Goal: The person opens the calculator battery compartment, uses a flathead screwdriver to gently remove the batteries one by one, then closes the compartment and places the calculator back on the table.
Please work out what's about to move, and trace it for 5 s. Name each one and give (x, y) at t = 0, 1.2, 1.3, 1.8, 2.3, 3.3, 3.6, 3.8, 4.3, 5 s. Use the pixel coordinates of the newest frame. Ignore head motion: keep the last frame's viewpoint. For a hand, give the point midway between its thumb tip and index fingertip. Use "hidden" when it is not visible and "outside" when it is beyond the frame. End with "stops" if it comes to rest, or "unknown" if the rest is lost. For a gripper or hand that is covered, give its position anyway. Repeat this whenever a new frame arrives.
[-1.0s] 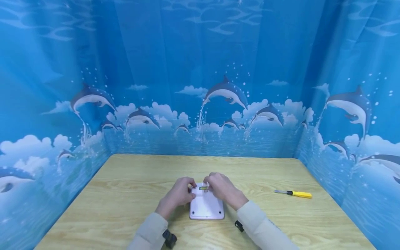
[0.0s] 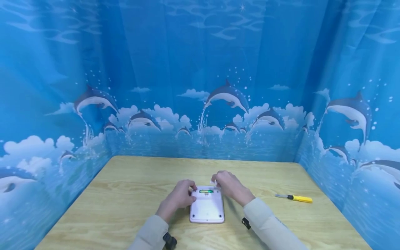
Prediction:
small white battery cover: (215, 183) (223, 180) (225, 180) (232, 178) (236, 177) (243, 180) (245, 181) stops
right hand: (215, 185) (225, 182) (227, 182) (232, 179) (237, 178) (243, 180) (245, 181) stops

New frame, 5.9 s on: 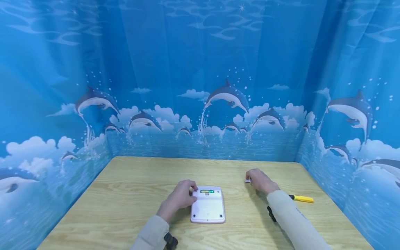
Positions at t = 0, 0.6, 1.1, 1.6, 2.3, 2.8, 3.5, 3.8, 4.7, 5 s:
right hand: (248, 182) (250, 182) (251, 181) (251, 181) (255, 179) (269, 182) (286, 186) (292, 189) (299, 199) (299, 199)

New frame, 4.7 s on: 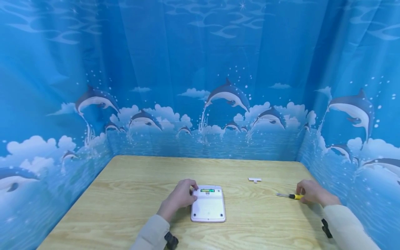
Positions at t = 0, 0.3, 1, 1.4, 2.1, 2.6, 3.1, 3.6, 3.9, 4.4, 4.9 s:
yellow-handled flathead screwdriver: (296, 197) (297, 196) (296, 195) (294, 193) (291, 192) (292, 194) (290, 190) (285, 189) (283, 189) (278, 186) (274, 185)
right hand: (300, 198) (300, 198) (303, 198) (302, 196) (296, 194) (296, 197) (291, 193) (286, 191) (284, 191) (279, 188) (274, 186)

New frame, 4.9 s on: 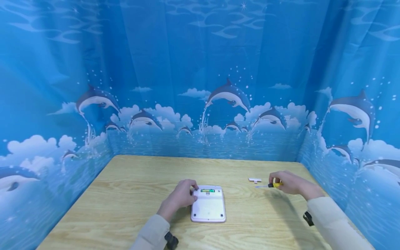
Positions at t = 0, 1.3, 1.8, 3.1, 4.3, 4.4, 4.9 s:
yellow-handled flathead screwdriver: (275, 185) (258, 182) (251, 182) (238, 184) (229, 184) (229, 184) (224, 183)
right hand: (274, 187) (257, 185) (250, 185) (236, 186) (229, 187) stops

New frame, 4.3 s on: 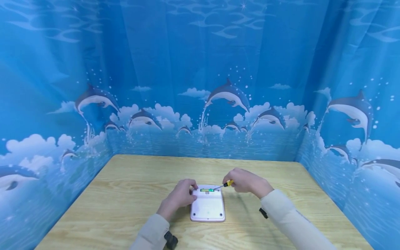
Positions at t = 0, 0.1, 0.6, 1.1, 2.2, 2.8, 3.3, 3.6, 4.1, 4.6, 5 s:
yellow-handled flathead screwdriver: (228, 183) (228, 183) (224, 183) (219, 184) (216, 186) (220, 183) (225, 183) (227, 184) (230, 186) (230, 185) (227, 183)
right hand: (228, 187) (228, 187) (225, 185) (220, 181) (217, 180) (221, 181) (226, 184) (229, 185) (229, 189) (229, 188) (228, 184)

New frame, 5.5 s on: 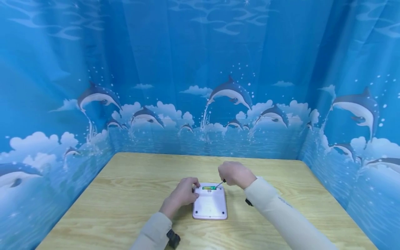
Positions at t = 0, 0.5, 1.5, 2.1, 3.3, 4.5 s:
yellow-handled flathead screwdriver: (224, 181) (224, 181) (228, 181) (230, 182) (234, 181) (246, 185)
right hand: (226, 182) (225, 181) (229, 183) (231, 184) (232, 184) (243, 187)

